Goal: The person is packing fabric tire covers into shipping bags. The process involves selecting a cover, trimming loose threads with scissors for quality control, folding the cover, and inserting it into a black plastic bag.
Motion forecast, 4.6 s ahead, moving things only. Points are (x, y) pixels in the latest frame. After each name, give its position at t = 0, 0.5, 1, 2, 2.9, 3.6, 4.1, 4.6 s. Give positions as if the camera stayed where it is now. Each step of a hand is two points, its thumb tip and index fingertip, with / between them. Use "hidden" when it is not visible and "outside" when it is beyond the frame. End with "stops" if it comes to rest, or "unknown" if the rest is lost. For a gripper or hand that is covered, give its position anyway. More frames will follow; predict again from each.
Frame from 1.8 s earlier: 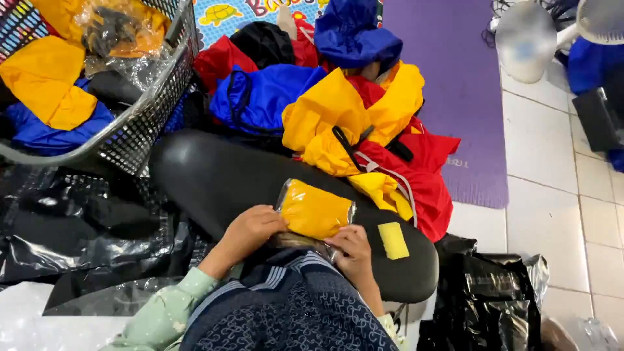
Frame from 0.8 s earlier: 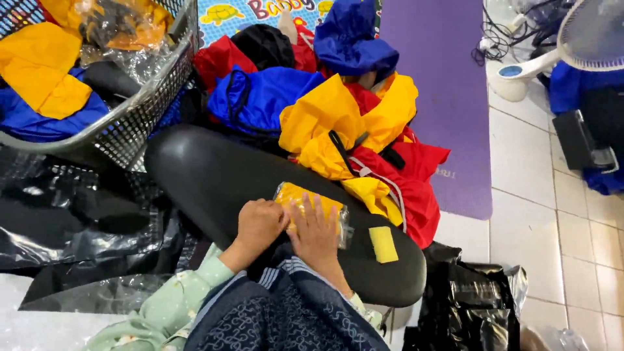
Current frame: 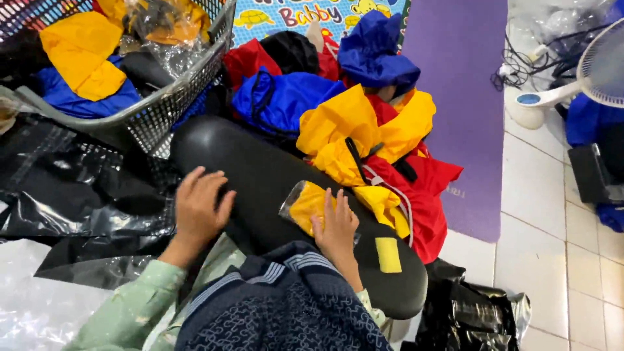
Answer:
folded yellow cover in clear wrap: (314, 210) (332, 225) (334, 237) (336, 235) (335, 235) (375, 235) (404, 264) (408, 263)
black plastic shipping bag: hidden hidden hidden (132, 228) (254, 194) (318, 202) (325, 217) (297, 193)
left hand: (232, 191)/(225, 180) (151, 215)/(130, 196) (118, 277)/(91, 256) (187, 236)/(178, 210) (277, 179)/(276, 192) (288, 260)/(286, 226) (283, 244)/(304, 245) (228, 178)/(233, 169)
right hand: (311, 215)/(327, 187) (325, 230)/(344, 230) (329, 231)/(348, 229) (326, 235)/(349, 236) (326, 237)/(347, 238) (371, 236)/(391, 236) (407, 257)/(430, 263) (407, 256)/(430, 261)

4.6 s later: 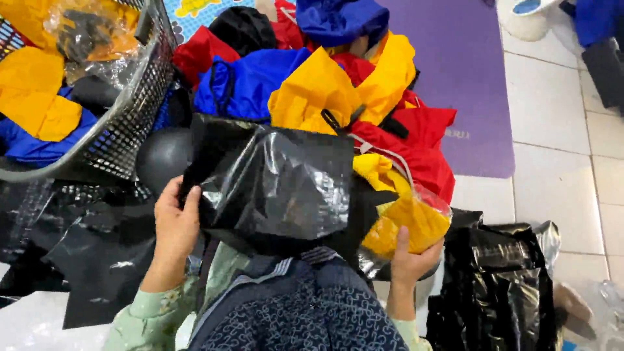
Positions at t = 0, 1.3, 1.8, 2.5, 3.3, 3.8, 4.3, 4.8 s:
folded yellow cover in clear wrap: (406, 228) (400, 224) (368, 231) (345, 225) (336, 204) (338, 203) (331, 207) (326, 198)
black plastic shipping bag: (273, 183) (289, 198) (275, 192) (267, 182) (269, 181) (284, 165) (298, 155) (296, 153)
left hand: (193, 187)/(197, 176) (267, 210)/(286, 198) (316, 206)/(318, 193) (319, 205)/(318, 204) (315, 208)/(319, 199) (305, 199)/(311, 194) (305, 246)/(306, 236) (301, 226)/(303, 229)
right hand: (402, 221)/(429, 221) (395, 216)/(422, 214) (369, 221)/(396, 214) (344, 211)/(360, 202) (332, 233)/(326, 210) (322, 221)/(329, 207) (318, 243)/(318, 206) (323, 207)/(311, 196)

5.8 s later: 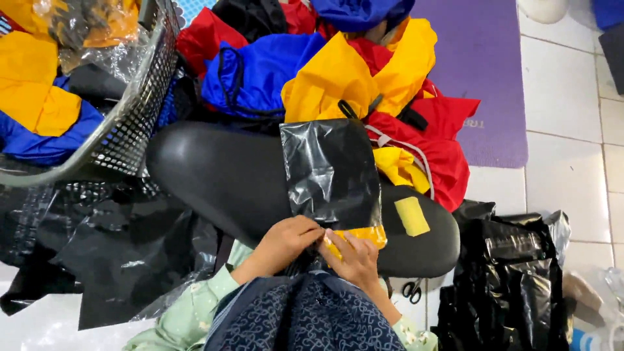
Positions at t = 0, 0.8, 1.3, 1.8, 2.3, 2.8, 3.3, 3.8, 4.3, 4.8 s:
folded yellow cover in clear wrap: (351, 239) (350, 228) (342, 224) (321, 194) hidden hidden hidden hidden hidden hidden
black plastic shipping bag: (331, 180) (338, 171) (338, 169) (336, 154) (319, 190) (315, 188) (318, 183) (321, 187) (313, 212) (311, 209)
left hand: (317, 232)/(318, 231) (336, 247)/(333, 245) (303, 237)/(301, 224) (305, 225)/(301, 201) (304, 279)/(314, 262) (304, 291)/(296, 285) (283, 243)/(286, 226) (298, 193)/(298, 196) (255, 235)/(283, 209) (275, 235)/(293, 230)
right hand: (326, 250)/(318, 247) (332, 236)/(330, 221) (353, 231)/(338, 218) (335, 199)/(324, 188) (334, 244)/(335, 250) (318, 231)/(317, 226) (309, 234)/(314, 218) (364, 203)/(354, 194) (342, 257)/(341, 227) (330, 247)/(315, 234)

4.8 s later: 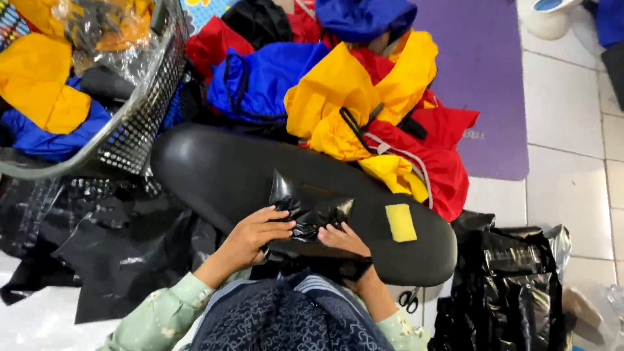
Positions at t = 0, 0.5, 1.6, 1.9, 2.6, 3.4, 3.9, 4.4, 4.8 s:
black plastic shipping bag: (310, 214) (318, 204) (326, 188) (333, 187) (337, 186) (326, 213) (328, 205) (325, 196) (321, 195)
left hand: (273, 239)/(291, 234) (285, 195)/(284, 199) (330, 221)/(342, 197) (330, 205)/(343, 194) (319, 184)/(292, 138) (277, 223)/(297, 216) (293, 196)/(283, 209) (290, 194)/(282, 204) (293, 190)/(284, 176)
right hand: (328, 252)/(313, 239) (349, 212)/(350, 228) (339, 216)/(351, 196) (334, 215)/(345, 191) (344, 215)/(349, 196) (361, 247)/(353, 248) (362, 224)/(365, 221) (303, 202)/(310, 172) (309, 198)/(325, 173)

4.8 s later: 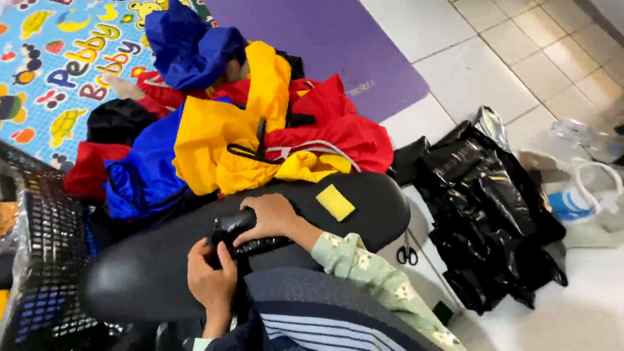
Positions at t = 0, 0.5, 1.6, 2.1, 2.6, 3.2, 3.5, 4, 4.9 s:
black plastic shipping bag: (249, 232) (281, 252) hidden hidden hidden hidden hidden hidden hidden
red cover with gray trim: (336, 141) (336, 141) (336, 141) (303, 143) (243, 145) (203, 179) (216, 168) (215, 175) (197, 169)
left hand: (220, 246)/(204, 240) (214, 247)/(196, 239) (261, 229)/(239, 206) (246, 207)/(227, 185) (140, 158)/(126, 107) (48, 148)/(82, 185) (85, 137)/(93, 176) (228, 147)/(234, 134) (169, 129)/(182, 144)
right hand: (234, 244)/(243, 211) (288, 268)/(288, 243) (369, 153)/(366, 142) (305, 116)/(302, 118) (310, 38)/(325, 43) (302, 85)/(294, 111) (311, 87)/(307, 113) (272, 143)/(280, 162) (269, 122)/(265, 131)

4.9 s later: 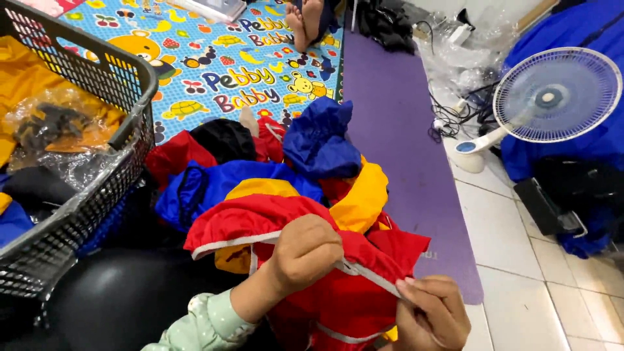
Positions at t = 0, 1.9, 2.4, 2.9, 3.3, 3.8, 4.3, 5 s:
red cover with gray trim: (317, 273) (306, 293) (319, 284) (318, 283) (323, 296) (312, 299) (345, 300) (314, 301)
right hand: (402, 276)/(400, 286) (363, 262)/(355, 281) (394, 254)/(375, 236) (384, 269)/(367, 244) (377, 289)/(357, 264) (373, 298)/(373, 266) (446, 285)/(451, 279) (329, 265)/(337, 242)

